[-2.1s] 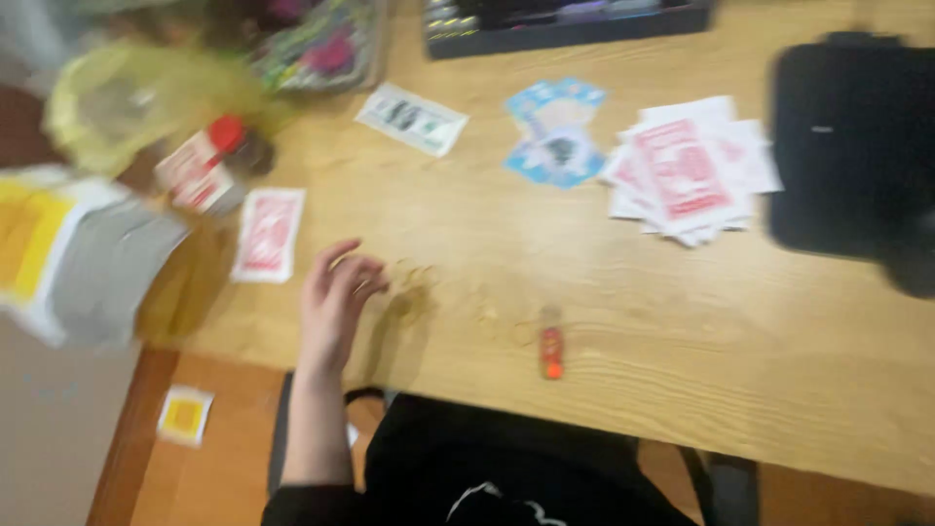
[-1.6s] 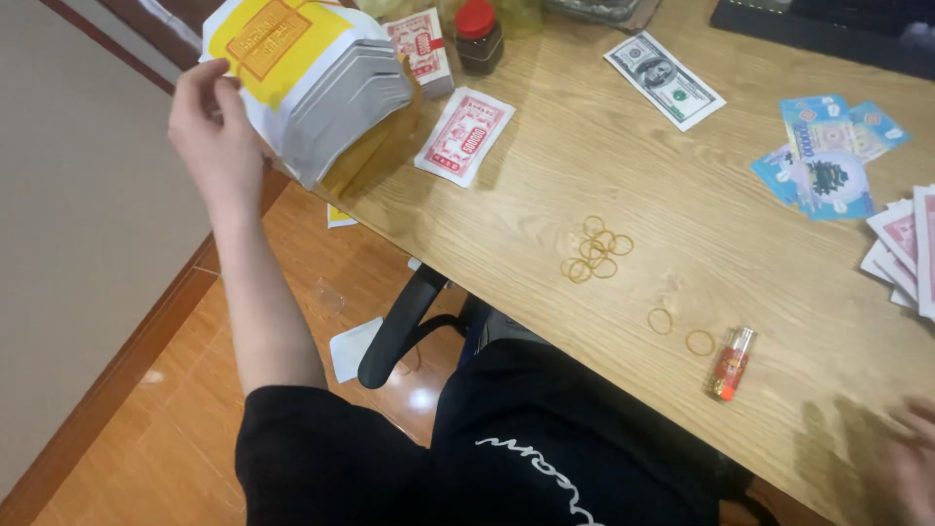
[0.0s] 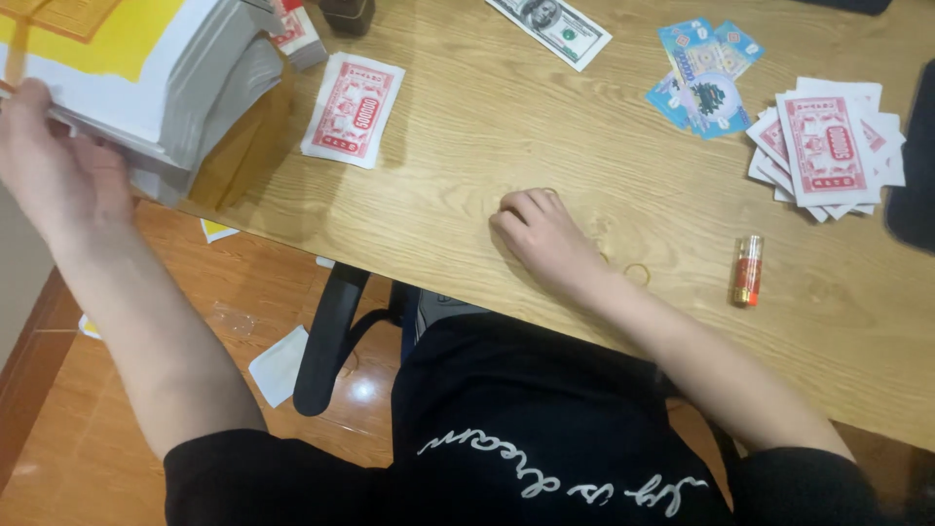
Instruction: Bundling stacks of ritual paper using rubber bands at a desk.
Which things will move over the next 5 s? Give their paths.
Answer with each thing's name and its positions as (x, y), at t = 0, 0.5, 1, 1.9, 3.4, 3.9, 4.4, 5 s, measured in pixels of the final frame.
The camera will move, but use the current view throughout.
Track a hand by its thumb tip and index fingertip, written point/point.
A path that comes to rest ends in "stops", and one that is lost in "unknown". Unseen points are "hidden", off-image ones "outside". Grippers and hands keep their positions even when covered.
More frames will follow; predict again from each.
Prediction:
ribbon-tied stack of white and yellow joss paper: (110, 56) hidden hidden (475, 186) (476, 189) (477, 190) (469, 186) (469, 186)
joss paper cover sheet with orange seal: (70, 26) hidden hidden (471, 176) (136, 434) stops
sheaf of white and yellow joss paper: hidden hidden hidden hidden (491, 188) (491, 189) (484, 206) (516, 327)
right hand: (501, 230)/(500, 221) (583, 252)/(588, 241) (597, 269)/(592, 237) (520, 290)/(512, 235) (533, 282)/(521, 236) (523, 279)/(516, 234) (546, 271)/(539, 258) (541, 311)/(535, 314)

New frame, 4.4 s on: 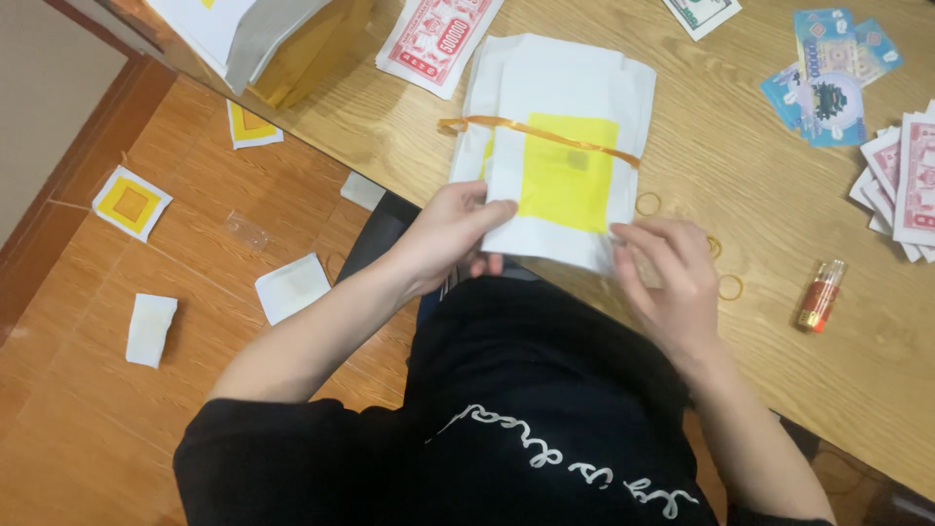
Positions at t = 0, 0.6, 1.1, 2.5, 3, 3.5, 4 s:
ribbon-tied stack of white and yellow joss paper: (544, 146) (544, 146) (531, 148) (782, 218) stops
sheaf of white and yellow joss paper: (567, 164) (572, 299) (638, 191) (887, 259) (855, 269) (859, 270) (846, 262)
left hand: (519, 205)/(524, 211) (440, 177)/(438, 199) (480, 123)/(460, 124) (857, 289)/(895, 205) (835, 324)/(873, 218) (849, 328)/(876, 216) (821, 300)/(859, 212)
right hand: (615, 248)/(612, 231) (606, 288)/(595, 289) (682, 146)/(664, 155) (855, 269)/(870, 247) (834, 284)/(855, 243) (855, 305)/(857, 251) (846, 279)/(847, 254)

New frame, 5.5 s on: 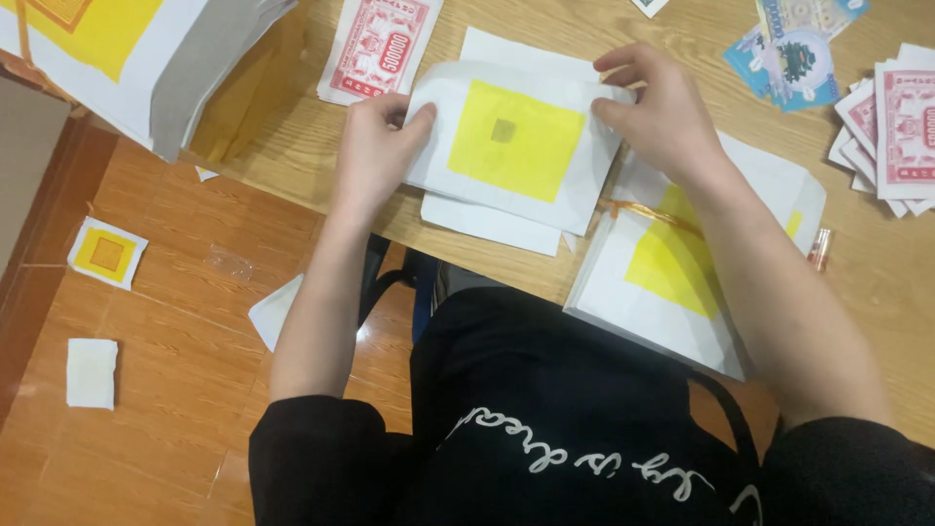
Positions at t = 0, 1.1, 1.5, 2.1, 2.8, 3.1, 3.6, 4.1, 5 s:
sheaf of white and yellow joss paper: (672, 256) (672, 256) (690, 239) (707, 276) (713, 226) (725, 257) (736, 262) (730, 261) (720, 257)
left hand: (431, 111)/(426, 135) (614, 268)/(629, 227) (674, 318)/(667, 307) (660, 341)/(698, 309) (738, 276)/(739, 244) (770, 305)/(770, 209) (788, 326)/(773, 209) (793, 323)/(768, 207) (781, 304)/(752, 191)
right hand: (603, 107)/(598, 71) (810, 242)/(792, 246) (797, 339)/(768, 315) (778, 330)/(779, 317) (761, 323)/(819, 238) (764, 334)/(809, 231) (765, 339)/(801, 235) (735, 328)/(787, 233) (796, 306)/(763, 232)

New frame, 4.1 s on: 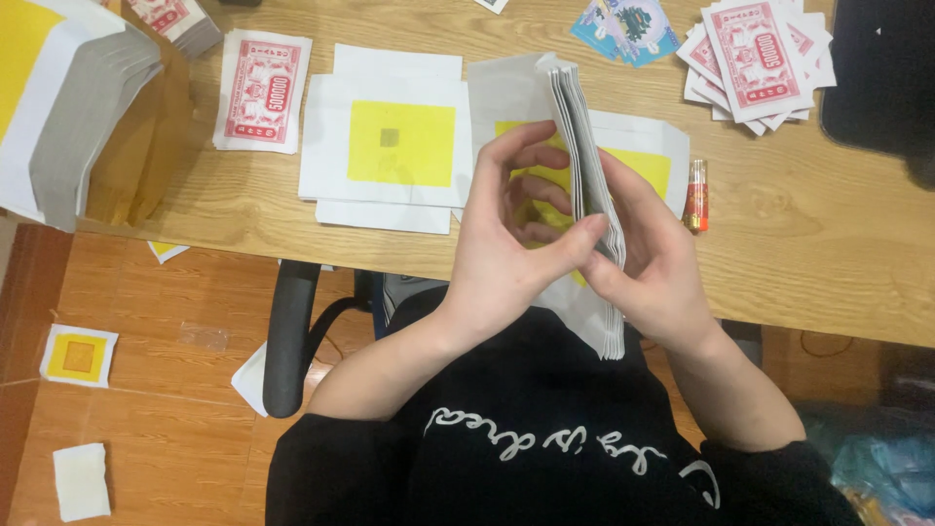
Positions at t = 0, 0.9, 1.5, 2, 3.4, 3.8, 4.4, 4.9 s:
sheaf of white and yellow joss paper: (581, 197) (573, 195) (567, 198) (554, 170) (561, 95) (397, 113) stops
left hand: (601, 225)/(555, 133) (593, 213)/(546, 124) (589, 214)/(543, 124) (565, 216)/(553, 142) (312, 57)/(351, 54) (314, 118)/(314, 148) (378, 173)/(373, 148) (506, 250)/(520, 235)
right hand: (577, 248)/(596, 154) (615, 213)/(585, 161) (603, 217)/(573, 161) (577, 234)/(576, 159) (613, 90)/(601, 12) (387, 222)/(362, 157) (630, 221)/(622, 171) (606, 318)/(601, 263)

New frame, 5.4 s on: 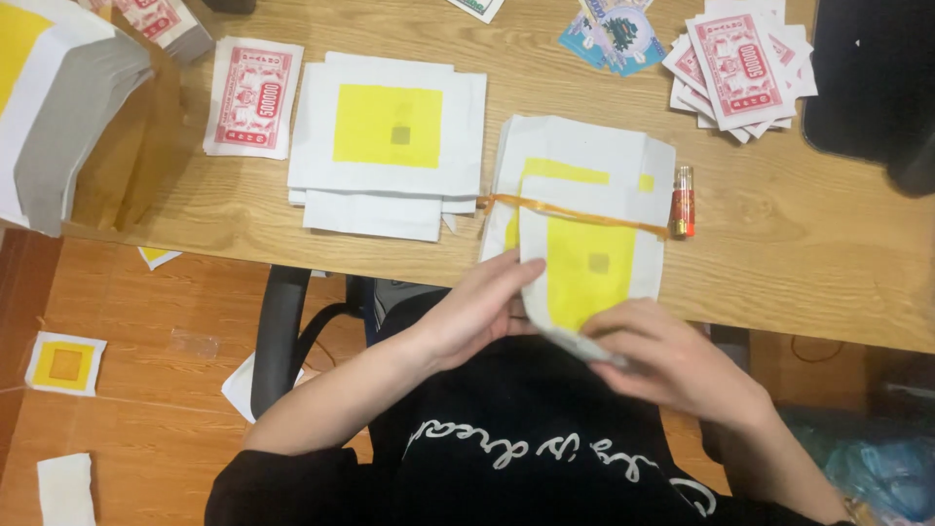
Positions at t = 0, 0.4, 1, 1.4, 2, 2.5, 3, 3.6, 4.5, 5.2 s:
sheaf of white and yellow joss paper: (590, 270) (574, 307) (644, 228) (632, 221) (624, 223) (620, 224) (580, 222) (678, 143) (384, 121) (394, 127)
left hand: (539, 263)/(547, 250) (527, 326)/(550, 242) (621, 259)/(624, 176) (608, 273)/(608, 178) (597, 268)/(603, 181) (600, 272)/(602, 180) (527, 225)/(546, 169) (320, 128)/(333, 106) (276, 143)/(286, 155) (301, 170)/(292, 152)
right hand: (597, 366)/(592, 347) (644, 335)/(623, 293) (636, 230)/(636, 192) (621, 241)/(630, 206) (617, 252)/(621, 204) (611, 240)/(624, 209) (615, 228)/(622, 221) (743, 125)/(742, 128) (425, 169)/(394, 160) (518, 196)/(509, 145)

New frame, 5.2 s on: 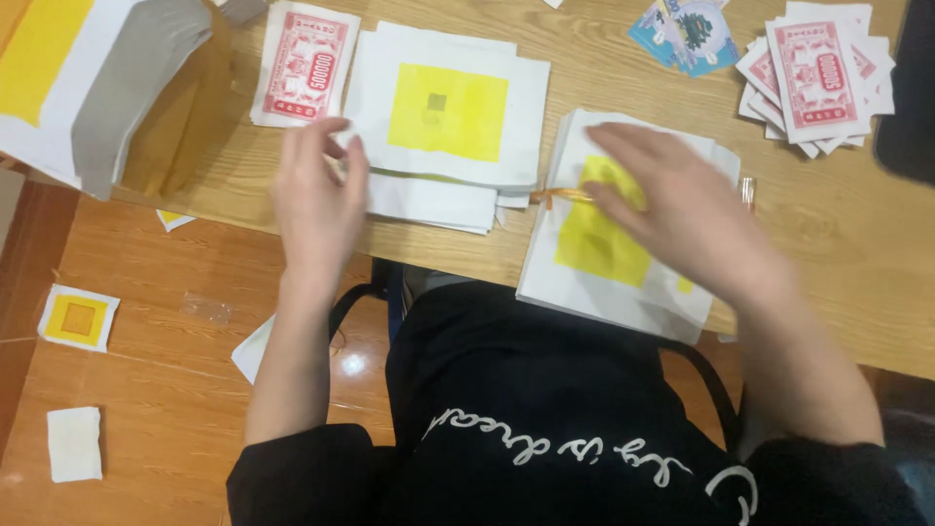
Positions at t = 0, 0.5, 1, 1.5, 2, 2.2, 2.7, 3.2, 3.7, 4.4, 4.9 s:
sheaf of white and yellow joss paper: (602, 226) (631, 213) (658, 242) (662, 206) (685, 183) (691, 175) (680, 176) (684, 178) (676, 175) stops
left hand: (361, 154)/(354, 134) (632, 301)/(627, 287) (639, 306)/(640, 296) (630, 210)/(631, 182) (696, 226)/(666, 108) (713, 228)/(680, 117) (709, 222)/(664, 113) (701, 219)/(661, 118) (705, 221)/(657, 120) (700, 220)/(651, 125) (690, 219)/(648, 129)
right hand: (587, 199)/(581, 145) (719, 297)/(705, 293) (689, 304)/(681, 290) (747, 181)/(790, 121) (676, 251)/(696, 153) (696, 252)/(713, 152) (671, 258)/(702, 157) (706, 249)/(699, 150) (684, 245)/(692, 155) (689, 239)/(689, 157) (703, 238)/(689, 156)

